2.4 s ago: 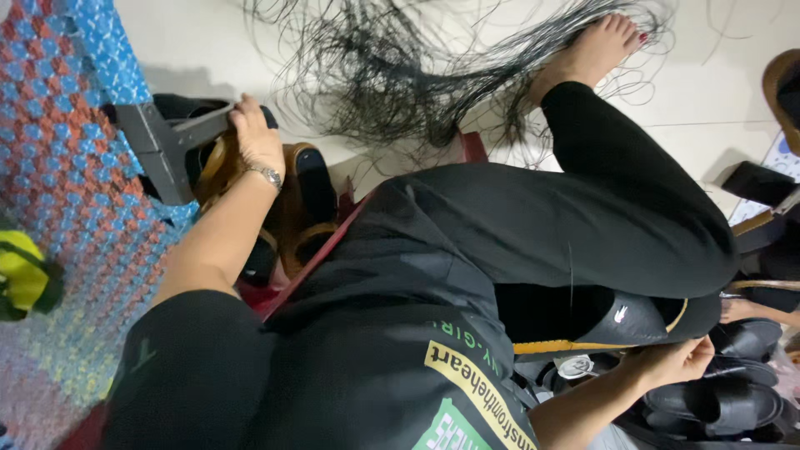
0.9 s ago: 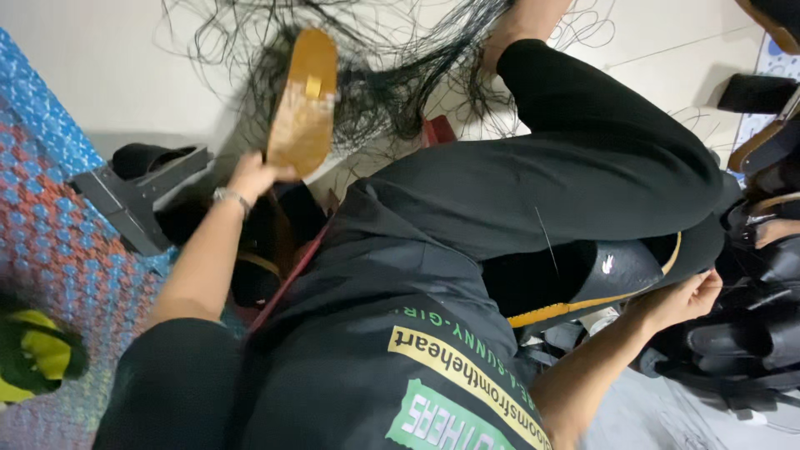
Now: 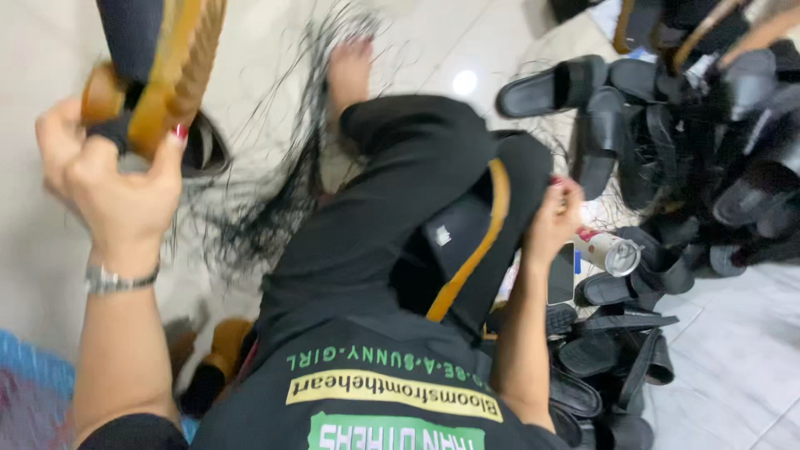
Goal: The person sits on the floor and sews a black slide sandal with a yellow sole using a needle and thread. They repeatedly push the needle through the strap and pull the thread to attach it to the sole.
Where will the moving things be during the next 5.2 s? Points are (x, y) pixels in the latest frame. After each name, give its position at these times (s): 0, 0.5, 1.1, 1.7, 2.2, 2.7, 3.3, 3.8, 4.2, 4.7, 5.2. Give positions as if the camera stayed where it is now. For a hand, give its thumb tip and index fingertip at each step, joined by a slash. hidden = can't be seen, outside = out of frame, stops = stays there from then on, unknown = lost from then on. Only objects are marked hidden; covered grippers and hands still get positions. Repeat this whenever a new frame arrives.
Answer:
black slide sandal with yellow sole and white logo: (460, 244) (460, 244) (460, 244) (460, 244) (460, 244) (460, 244) (444, 243) (456, 243) (456, 238) (440, 247) (440, 247)
wooden-handled sewing awl: hidden (557, 221) (547, 223) (549, 227) (471, 215) (462, 254) (450, 304) (453, 296) (451, 290) (438, 298) (437, 305)
black slide sandal with yellow sole: (179, 69) outside (430, 98) (442, 54) (442, 54) (442, 54) hidden hidden hidden hidden hidden
black slide sandal with yellow sole: (122, 53) (549, 25) (569, 78) (569, 78) hidden hidden hidden hidden hidden hidden hidden
black sewing thread strand: (386, 232) (386, 232) (386, 232) hidden hidden (388, 274) hidden hidden hidden (389, 291) (390, 289)
left hand: (177, 133)/(119, 137) (422, 29)/(408, 31) (419, 79)/(423, 73) (394, 78)/(387, 76) (387, 263)/(393, 251) (367, 259)/(366, 234) (419, 262)/(400, 256) (445, 255)/(420, 260) (458, 261)/(430, 255) (366, 299)/(369, 289) (385, 287)/(384, 273)
right hand: (558, 187)/(554, 178) (553, 195)/(548, 190) (549, 198)/(544, 192) (546, 201)/(556, 191) (459, 206)/(465, 195) (478, 323)/(473, 288) (460, 319)/(443, 291) (475, 330)/(455, 293) (465, 310)/(447, 287) (450, 323)/(443, 311) (444, 319)/(442, 312)

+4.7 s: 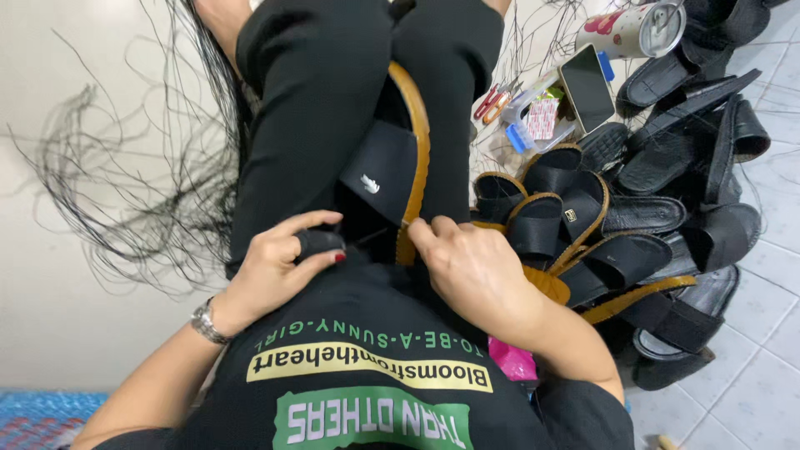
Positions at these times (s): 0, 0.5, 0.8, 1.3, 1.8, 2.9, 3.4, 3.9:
black slide sandal with yellow sole and white logo: (390, 169) (390, 169) (390, 169) (390, 169) (390, 169) (390, 169) (390, 169) (410, 165)
wooden-handled sewing awl: (412, 226) (414, 235) (480, 260) (470, 266) (649, 267) (435, 254) (442, 232) (446, 229)
black sewing thread strand: (365, 238) (374, 233) (430, 235) (370, 224) (441, 228) (394, 236) hidden hidden
left hand: (339, 257)/(338, 246) (363, 234)/(357, 220) (362, 226)/(363, 213) (345, 226)/(348, 207) (231, 199)/(225, 193) (323, 286)/(284, 306) (382, 259)/(354, 146) (416, 255)/(405, 174)
right hand: (434, 248)/(424, 238) (425, 247)/(423, 240) (491, 290)/(470, 248) (433, 274)/(429, 274) (608, 243)/(621, 224) (407, 235)/(408, 245) (451, 247)/(429, 218) (462, 250)/(431, 213)

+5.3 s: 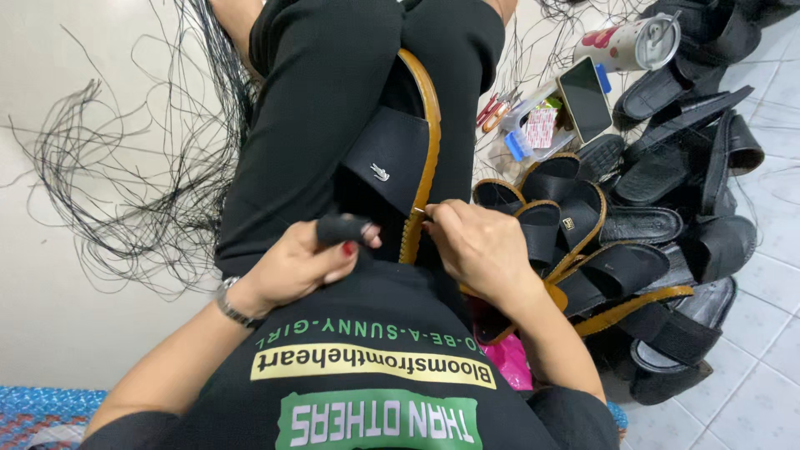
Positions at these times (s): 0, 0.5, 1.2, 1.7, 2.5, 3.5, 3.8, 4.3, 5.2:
black slide sandal with yellow sole and white logo: (398, 160) (398, 160) (398, 160) (398, 160) (398, 160) (414, 159) (411, 156) (398, 159) (398, 159)
wooden-handled sewing awl: (425, 212) (480, 247) hidden hidden (454, 221) (452, 221) (437, 214) (449, 223) (473, 241)
black sewing thread strand: (385, 229) (424, 230) (426, 222) (438, 209) (280, 230) hidden hidden (370, 236) (346, 200)
left hand: (356, 244)/(372, 231) (357, 217)/(357, 203) (287, 214)/(280, 196) (329, 231)/(321, 209) (334, 281)/(294, 293) (421, 242)/(413, 177) (418, 240)/(414, 177) (341, 260)/(347, 249) (323, 207)/(321, 184)
right hand: (430, 223)/(434, 219) (502, 278)/(468, 229) (486, 219)/(487, 226) (609, 216)/(593, 185) (425, 215)/(425, 213) (470, 239)/(433, 208) (456, 234)/(428, 208) (441, 231)/(427, 220) (439, 238)/(448, 213)

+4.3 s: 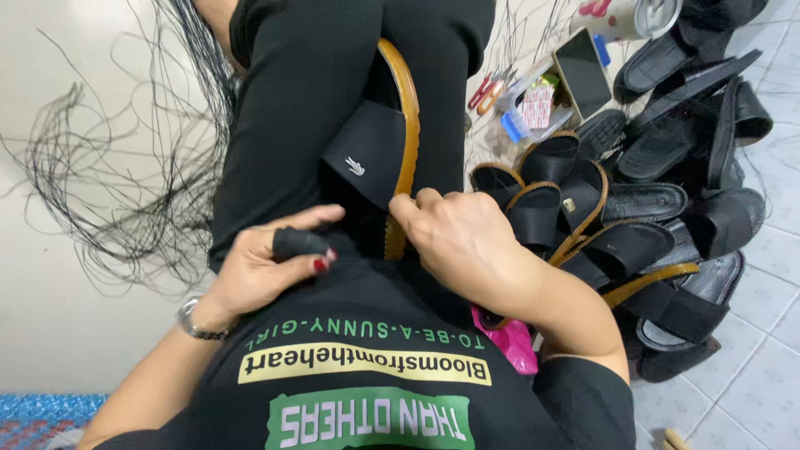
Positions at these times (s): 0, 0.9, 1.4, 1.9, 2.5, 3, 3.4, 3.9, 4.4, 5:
black slide sandal with yellow sole and white logo: (379, 153) (379, 153) (379, 153) (379, 153) (379, 153) (379, 153) (388, 154) (386, 144) (389, 129) (369, 146)
wooden-handled sewing awl: (434, 217) (459, 234) (426, 239) (433, 234) (443, 228) (443, 213) (438, 208) (424, 203) (416, 198) (407, 191)
black sewing thread strand: (356, 234) (329, 199) (343, 212) (436, 212) (398, 216) (276, 194) hidden hidden hidden (350, 209)
left hand: (327, 261)/(332, 249) (306, 207)/(304, 183) (321, 211)/(314, 187) (252, 206)/(228, 194) (325, 256)/(287, 271) (207, 162)/(157, 100) (388, 245)/(382, 135) (397, 238)/(393, 150) (366, 231)/(349, 202) (309, 242)/(312, 223)
right hand: (427, 226)/(413, 215) (424, 233)/(431, 208) (445, 233)/(433, 215) unknown

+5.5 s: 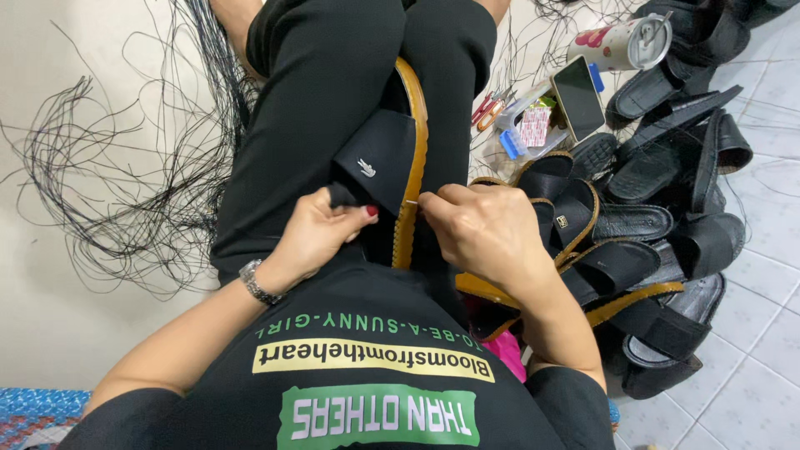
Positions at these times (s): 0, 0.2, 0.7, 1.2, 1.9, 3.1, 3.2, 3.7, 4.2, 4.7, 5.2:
wooden-handled sewing awl: (418, 204) (427, 205) (485, 231) (441, 236) (439, 242) (463, 143) (473, 146) (446, 215) (448, 217) (460, 220) (473, 224)
black sewing thread strand: (382, 210) (377, 211) (419, 226) (342, 219) (407, 226) (442, 197) (442, 197) (442, 197) (442, 197) (412, 212) (378, 230)
left hand: (372, 216)/(369, 202) (355, 214)/(360, 203) (398, 259)/(375, 233) (314, 223)/(305, 209) (348, 273)/(341, 263) (160, 159)/(119, 116) (194, 170)/(142, 116) (399, 252)/(385, 154) (414, 250)/(403, 162) (407, 237)/(391, 167) (340, 245)/(357, 246)
right hand: (432, 208)/(426, 206) (453, 232)/(428, 208) (445, 241)/(445, 237) (457, 223)/(454, 216) (420, 232)/(423, 212) (470, 154)/(465, 146) (477, 162)/(475, 141) (447, 228)/(423, 201) (464, 242)/(428, 200) (443, 221)/(418, 198) (433, 222)/(422, 215)

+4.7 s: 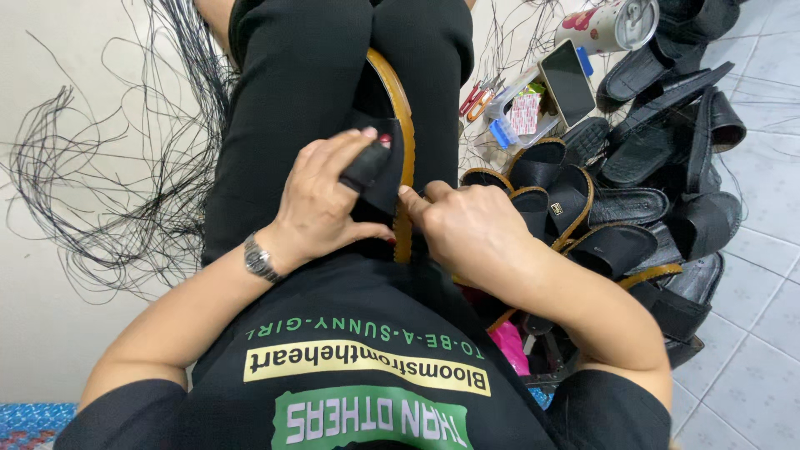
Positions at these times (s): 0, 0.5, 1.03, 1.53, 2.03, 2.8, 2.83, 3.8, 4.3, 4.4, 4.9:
wooden-handled sewing awl: (446, 211) (459, 214) (474, 217) (458, 243) (673, 236) (470, 212) (468, 209) (438, 207) (433, 212) stops
black sewing thread strand: (397, 206) (362, 225) (423, 206) (325, 207) (436, 206) (410, 206) (409, 213) hidden hidden hidden (333, 229)
left hand: (394, 231)/(372, 160) (324, 242)/(341, 243) (332, 213)/(327, 203) (302, 207)/(297, 188) (181, 199)/(168, 186) (313, 222)/(291, 203) (312, 231)/(283, 227) (377, 244)/(356, 133) (401, 241)/(381, 140) (400, 238)/(379, 137) (317, 243)/(315, 219)
right hand: (428, 212)/(402, 191) (418, 215)/(407, 207) (494, 247)/(475, 216) (421, 252)/(419, 255) (633, 191)/(654, 178) (437, 219)/(433, 227) (434, 215)/(430, 223) (446, 219)/(414, 194) (449, 239)/(411, 198) (443, 234)/(407, 195) (427, 222)/(409, 200)

